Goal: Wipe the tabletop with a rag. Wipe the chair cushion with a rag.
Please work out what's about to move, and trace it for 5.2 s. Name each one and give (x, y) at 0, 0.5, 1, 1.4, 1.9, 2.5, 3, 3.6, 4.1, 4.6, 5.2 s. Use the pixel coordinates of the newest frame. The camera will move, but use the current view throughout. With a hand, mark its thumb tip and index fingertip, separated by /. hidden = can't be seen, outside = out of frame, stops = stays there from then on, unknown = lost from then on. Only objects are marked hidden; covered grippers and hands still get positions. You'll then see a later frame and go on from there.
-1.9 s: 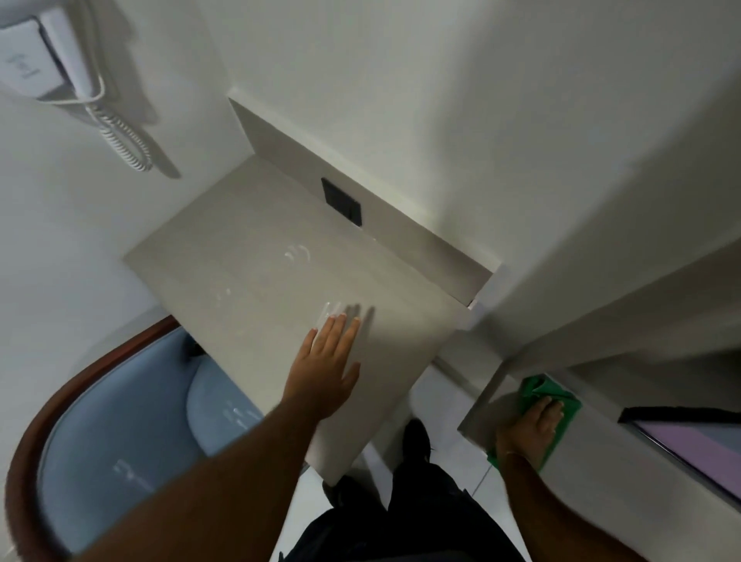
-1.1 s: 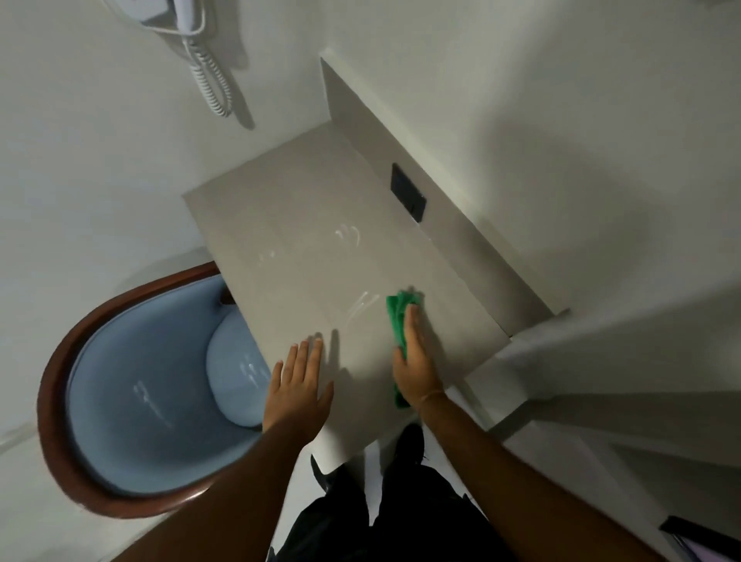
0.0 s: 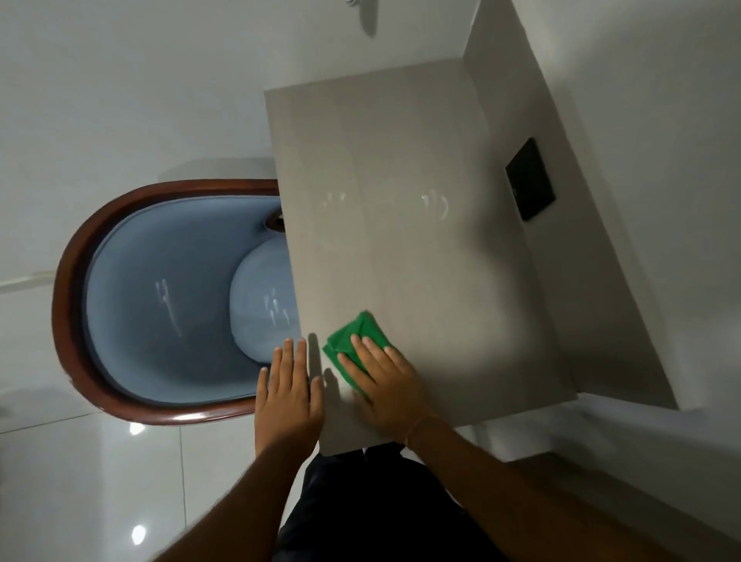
green rag: (354, 341) (483, 227) (341, 275) (433, 167) (296, 201) (428, 158) (519, 322) (354, 354) (327, 351) (204, 347) (156, 261)
left hand: (313, 376)/(297, 339) (336, 352)/(314, 321) (323, 338)/(305, 304) (330, 295)/(310, 263) (325, 279)/(310, 251) (326, 277)/(308, 249) (326, 276)/(309, 248) (326, 285)/(313, 258) (176, 365)/(150, 324) (77, 345)/(67, 316) (93, 303)/(79, 274)
right hand: (356, 387)/(347, 350) (459, 246)/(485, 222) (344, 318)/(335, 281) (413, 188)/(430, 160) (300, 241)/(288, 213) (420, 184)/(427, 160) (484, 343)/(521, 322) (347, 407)/(334, 356) (322, 380)/(322, 341) (196, 332)/(211, 307) (144, 280)/(171, 258)

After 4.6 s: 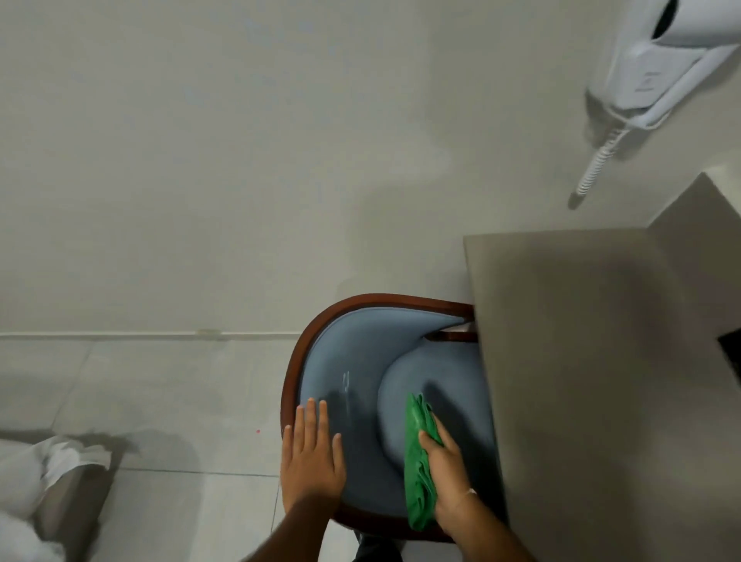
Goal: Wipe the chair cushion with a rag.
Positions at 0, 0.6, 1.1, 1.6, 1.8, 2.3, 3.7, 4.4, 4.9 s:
green rag: (418, 458) (350, 355) (353, 452) (352, 359) (360, 386) (460, 398) (391, 424) (476, 375) (385, 411)
left hand: (338, 432)/(318, 400) (312, 386)/(305, 359) (309, 383)/(303, 355) (305, 382)/(292, 354) (306, 383)/(292, 356) (313, 382)/(295, 355) (309, 386)/(296, 355) stops
right hand: (416, 441)/(423, 417) (339, 370)/(361, 354) (353, 455)/(352, 441) (337, 375)/(356, 351) (352, 405)/(361, 381) (455, 412)/(466, 391) (393, 448)/(382, 435) (470, 390)/(479, 375) (387, 430)/(378, 417)

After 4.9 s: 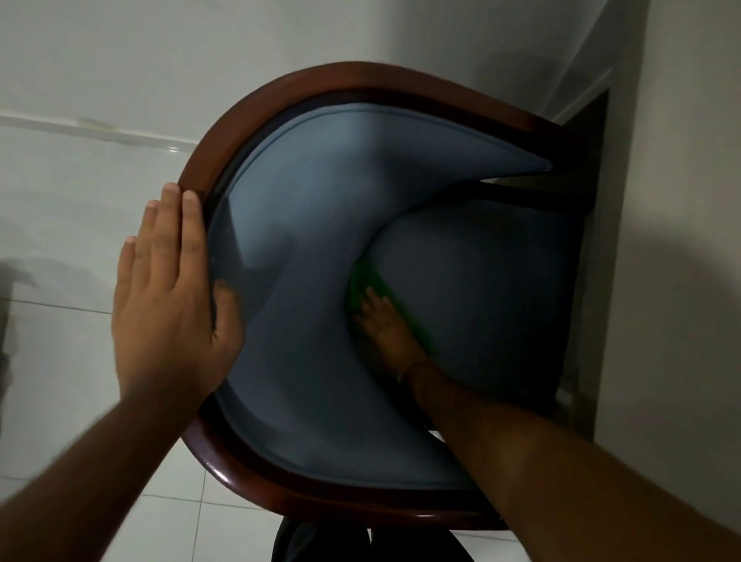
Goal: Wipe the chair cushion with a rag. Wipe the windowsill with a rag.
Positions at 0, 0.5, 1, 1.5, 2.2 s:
green rag: (370, 294) (428, 380) (486, 276) hidden outside
left hand: (220, 280)/(182, 196) (219, 284)/(183, 197) (315, 315)/(288, 214) unknown
right hand: (370, 324)/(358, 301) (438, 404)/(429, 377) (511, 343)/(500, 267) unknown

